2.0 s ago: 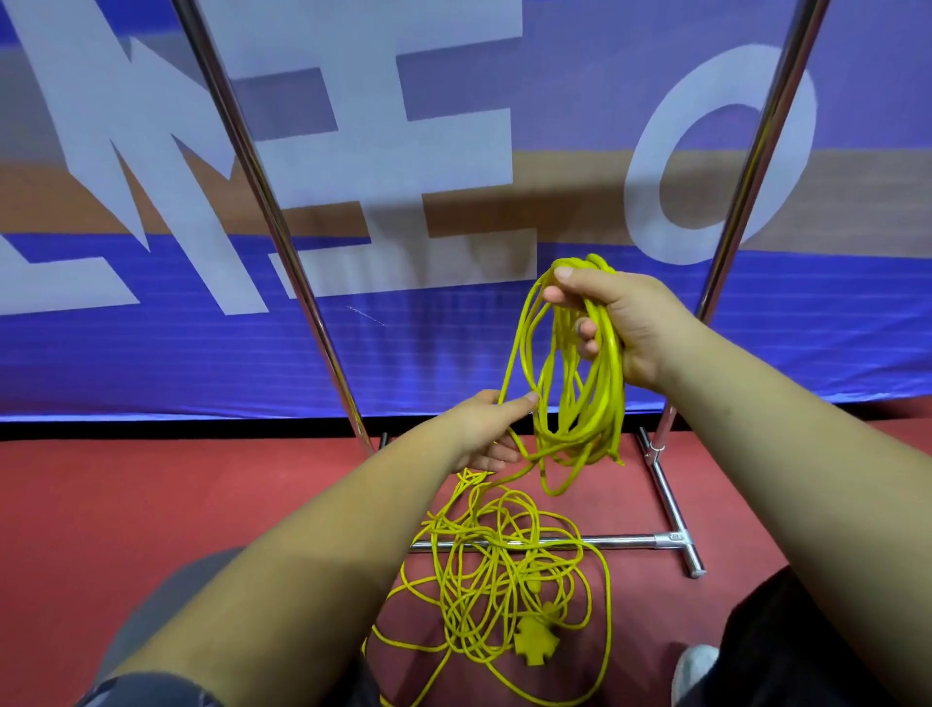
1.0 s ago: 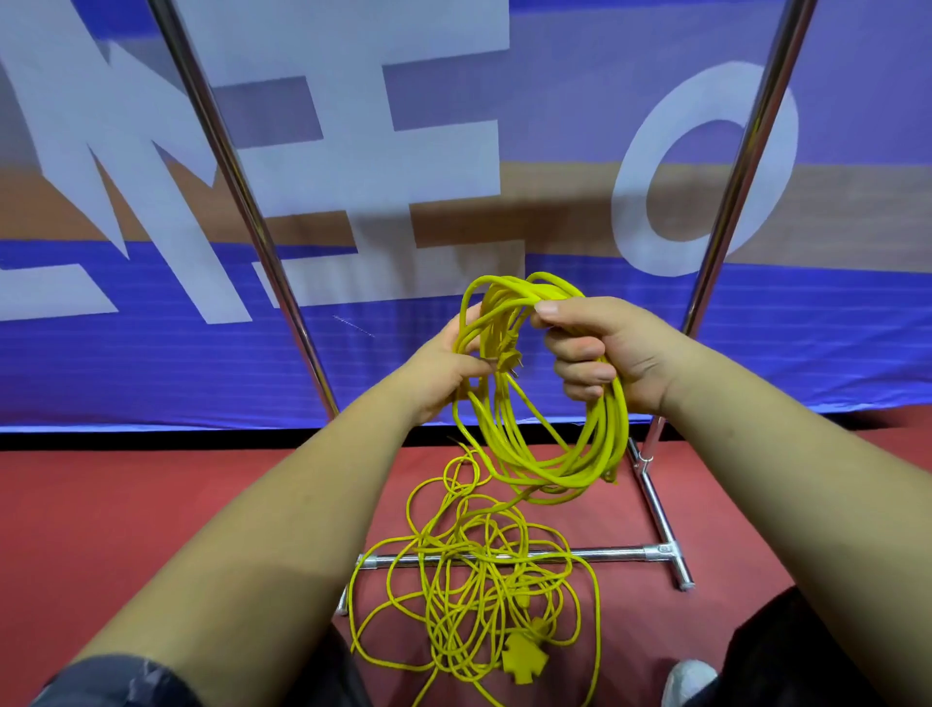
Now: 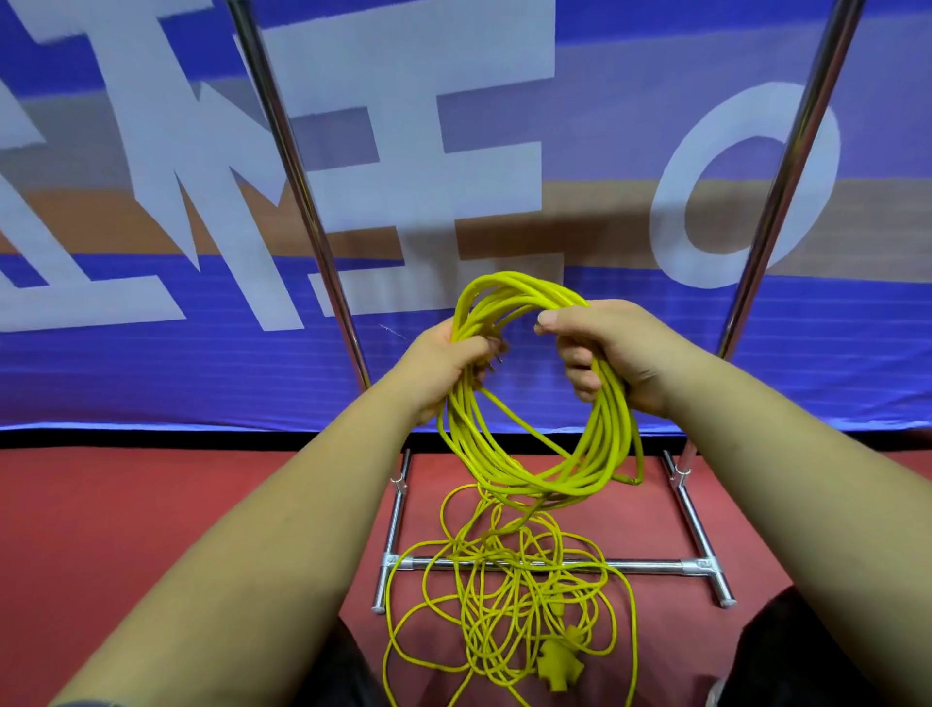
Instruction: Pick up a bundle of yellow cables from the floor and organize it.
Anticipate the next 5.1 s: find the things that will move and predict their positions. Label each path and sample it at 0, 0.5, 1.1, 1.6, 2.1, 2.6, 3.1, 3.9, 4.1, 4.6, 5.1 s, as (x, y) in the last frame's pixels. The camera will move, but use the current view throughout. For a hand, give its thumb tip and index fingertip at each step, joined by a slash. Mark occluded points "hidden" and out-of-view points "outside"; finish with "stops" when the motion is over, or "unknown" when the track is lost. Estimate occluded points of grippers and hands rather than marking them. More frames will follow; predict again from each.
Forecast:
yellow cable with plug: (539, 391) (585, 427) (631, 475) (624, 479) (605, 440) (613, 421) (612, 431) (524, 450) (521, 448) (534, 438) (552, 423)
left hand: (494, 348)/(499, 340) (520, 397)/(497, 413) (504, 585)/(507, 584) (463, 503)/(470, 499) (428, 318)/(440, 289) (405, 324)/(394, 337) (399, 337)/(421, 349) (414, 292)/(437, 295) (413, 315)/(438, 327) (499, 406)/(451, 401) (499, 400)/(478, 388)
right hand: (537, 322)/(540, 332) (557, 373)/(566, 366) (589, 412)/(606, 407) (576, 411)/(597, 409) (599, 360)/(606, 376) (609, 333)/(620, 350) (622, 329)/(630, 350) (499, 371)/(488, 387) (504, 344)/(500, 372) (524, 325)/(531, 350) (539, 349)/(547, 351)

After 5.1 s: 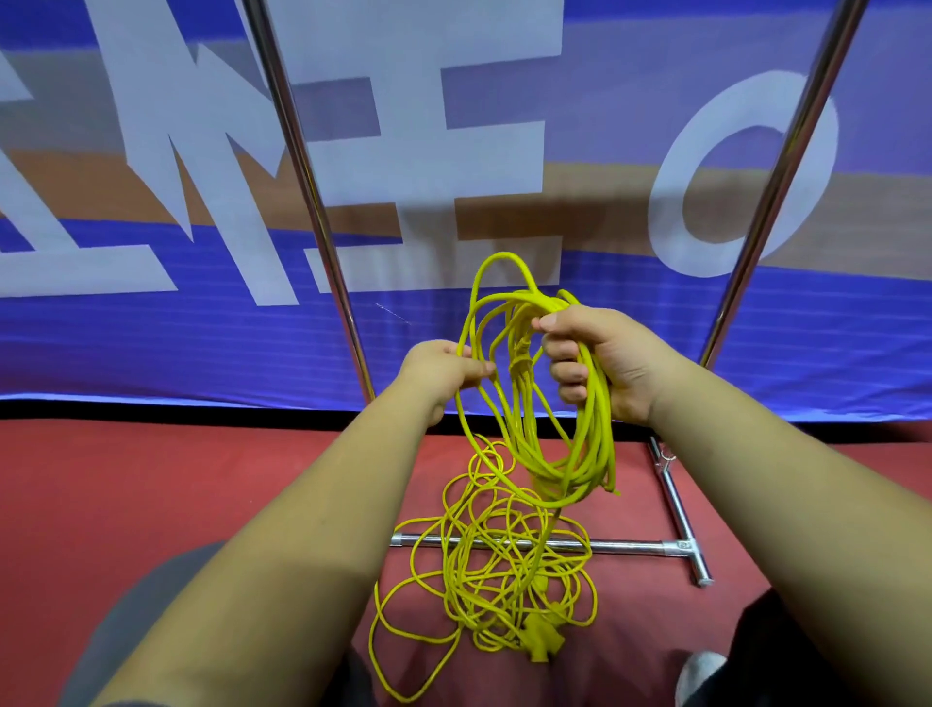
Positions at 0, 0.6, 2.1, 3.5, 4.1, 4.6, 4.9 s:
yellow cable with plug: (546, 401) (559, 397) (555, 416) (643, 413) (633, 398) (602, 405) (596, 406)
left hand: (494, 378)/(473, 367) (520, 329)/(512, 284) (523, 322)/(546, 276) (523, 614)/(514, 617) (513, 387)/(507, 391) (454, 344)/(484, 338) (442, 328)/(423, 337)
right hand: (536, 326)/(545, 328) (541, 326)/(559, 343) (542, 331)/(561, 335) (627, 336)/(634, 334) (612, 330)/(620, 333) (581, 335)/(591, 336) (583, 331)/(580, 337)

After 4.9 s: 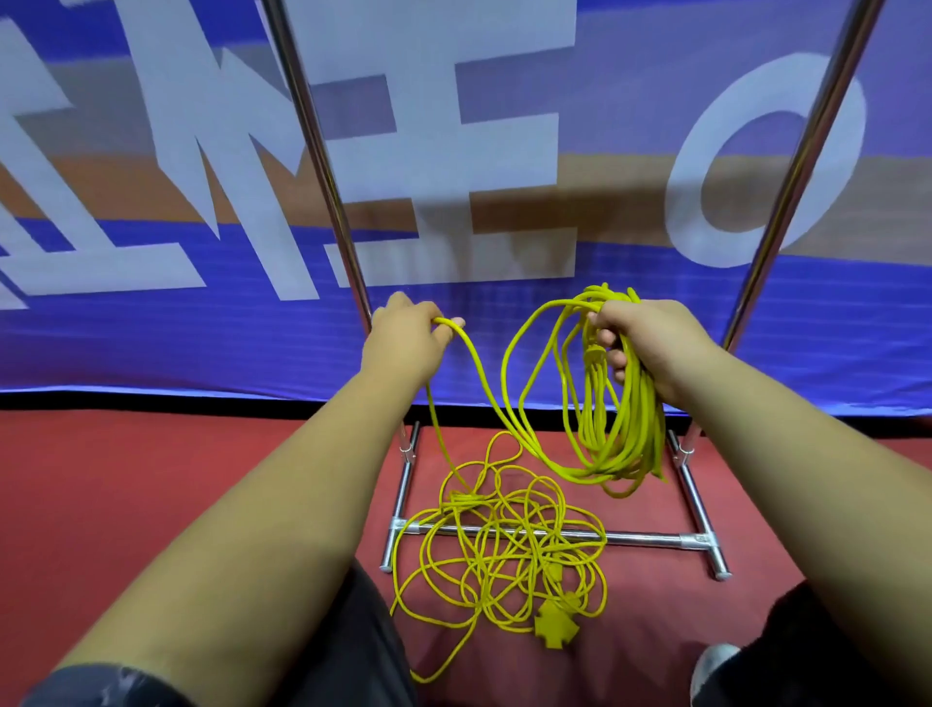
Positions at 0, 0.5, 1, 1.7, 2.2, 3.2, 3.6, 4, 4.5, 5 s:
yellow cable with plug: (609, 396) (606, 405) (607, 415) (604, 410) (565, 396) (562, 407) (573, 392) (579, 389) (583, 379) (610, 379)
left hand: (456, 320)/(438, 330) (427, 341)/(437, 345) (430, 358)/(446, 369) (469, 346)/(481, 362) (488, 310)/(511, 323) (534, 455)/(537, 442) (553, 415)/(561, 414) (556, 429)/(531, 409) (524, 437)/(513, 438) (507, 374)/(508, 378)
right hand: (595, 322)/(592, 328) (573, 336)/(591, 346) (585, 338)/(593, 338) (605, 330)/(606, 337) (555, 345)/(554, 342) (561, 300)/(559, 329) (580, 274)/(576, 309) (573, 286)/(574, 307) (583, 276)/(579, 296) (595, 286)/(602, 306)

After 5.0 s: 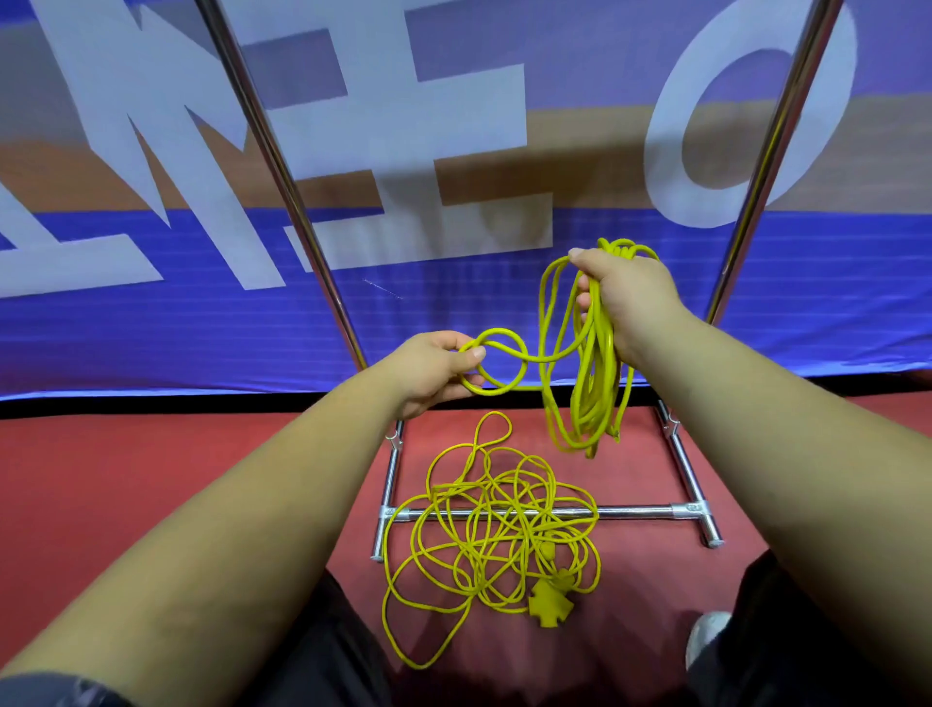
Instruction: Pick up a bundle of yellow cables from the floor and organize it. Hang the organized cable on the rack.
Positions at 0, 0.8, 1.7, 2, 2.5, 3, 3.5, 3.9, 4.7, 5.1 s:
yellow cable with plug: (590, 353) (577, 372) (530, 389) (546, 383) (533, 400) (538, 425) (510, 444) (506, 421) (493, 379) (478, 401)
left hand: (483, 354)/(484, 358) (475, 336)/(471, 347) (406, 454)/(419, 451) (384, 404)/(387, 419) (433, 341)/(440, 355) (484, 373)/(476, 386) (451, 433)/(475, 317) (459, 357)/(453, 344) (432, 323)/(419, 299) (429, 303)/(410, 289)
right hand: (570, 254)/(578, 275) (527, 296)/(539, 314) (512, 290)/(520, 300) (514, 280)/(514, 303) (506, 325)/(516, 331) (461, 352)/(487, 378) (471, 395)/(480, 396) (481, 365)/(488, 357) (516, 310)/(509, 296) (489, 301)/(492, 285)

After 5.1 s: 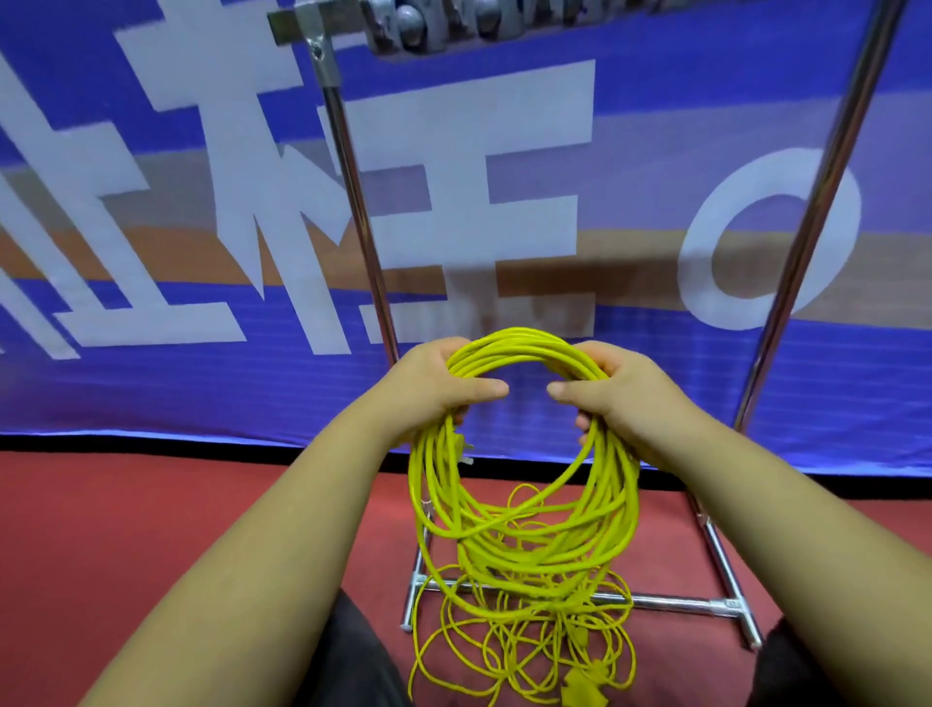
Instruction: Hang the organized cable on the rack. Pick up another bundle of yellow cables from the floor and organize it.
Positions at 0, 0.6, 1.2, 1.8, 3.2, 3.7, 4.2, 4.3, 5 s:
yellow cable with plug: (524, 474) (489, 348) (440, 140) (461, 165) (439, 193) hidden hidden hidden hidden
yellow extension cord with socket block: (524, 644) (524, 644) (524, 644) (524, 644) (524, 644) (524, 644) (533, 537) (534, 539) (525, 548)
left hand: (505, 391)/(487, 377) (435, 208)/(431, 187) outside outside (498, 529)/(483, 545) (538, 697)/(530, 652) (554, 628)/(549, 610) (572, 651)/(568, 613) (519, 693)/(517, 705)
right hand: (552, 391)/(554, 377) (503, 185)/(515, 226) outside outside (566, 492)/(570, 479) (598, 691)/(589, 673) (600, 664)/(591, 665) (608, 637)/(597, 637) (589, 623)/(595, 641)

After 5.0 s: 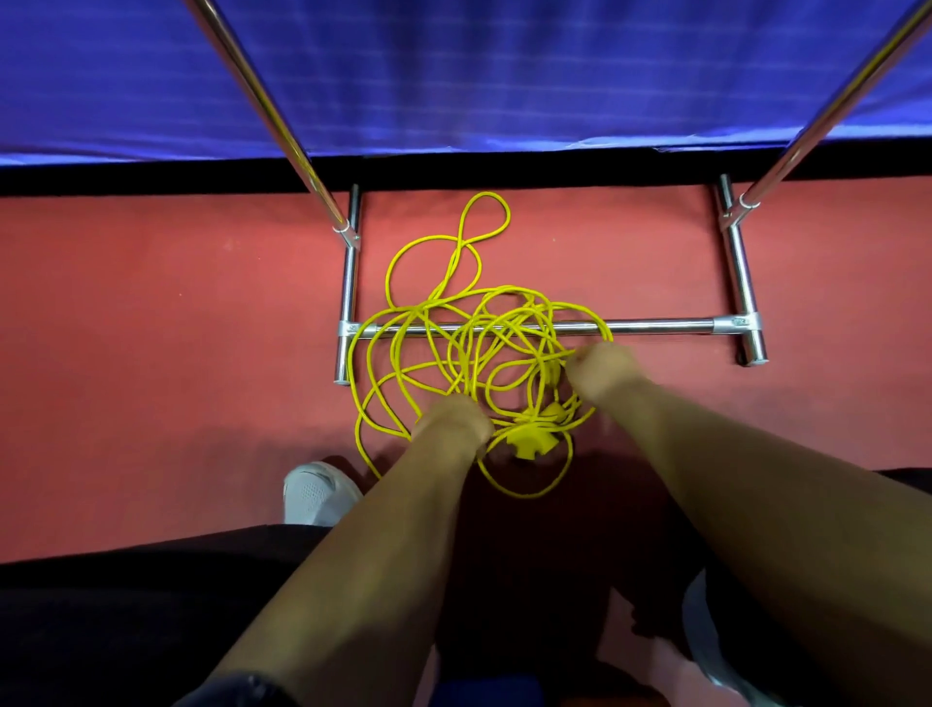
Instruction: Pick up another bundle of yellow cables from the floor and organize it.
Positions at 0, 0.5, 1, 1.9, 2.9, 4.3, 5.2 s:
yellow extension cord with socket block: (481, 360) (486, 363) (489, 373) (489, 379) (479, 381) (465, 513) (471, 495)
left hand: (481, 440)/(478, 450) (481, 341)/(467, 337) (499, 328)/(493, 319) (491, 335)/(468, 306) (458, 318)/(464, 342) outside outside
right hand: (567, 367)/(572, 381) (544, 385)/(532, 377) (555, 366)/(542, 367) (550, 379)/(544, 382) (534, 359)/(523, 356) outside outside

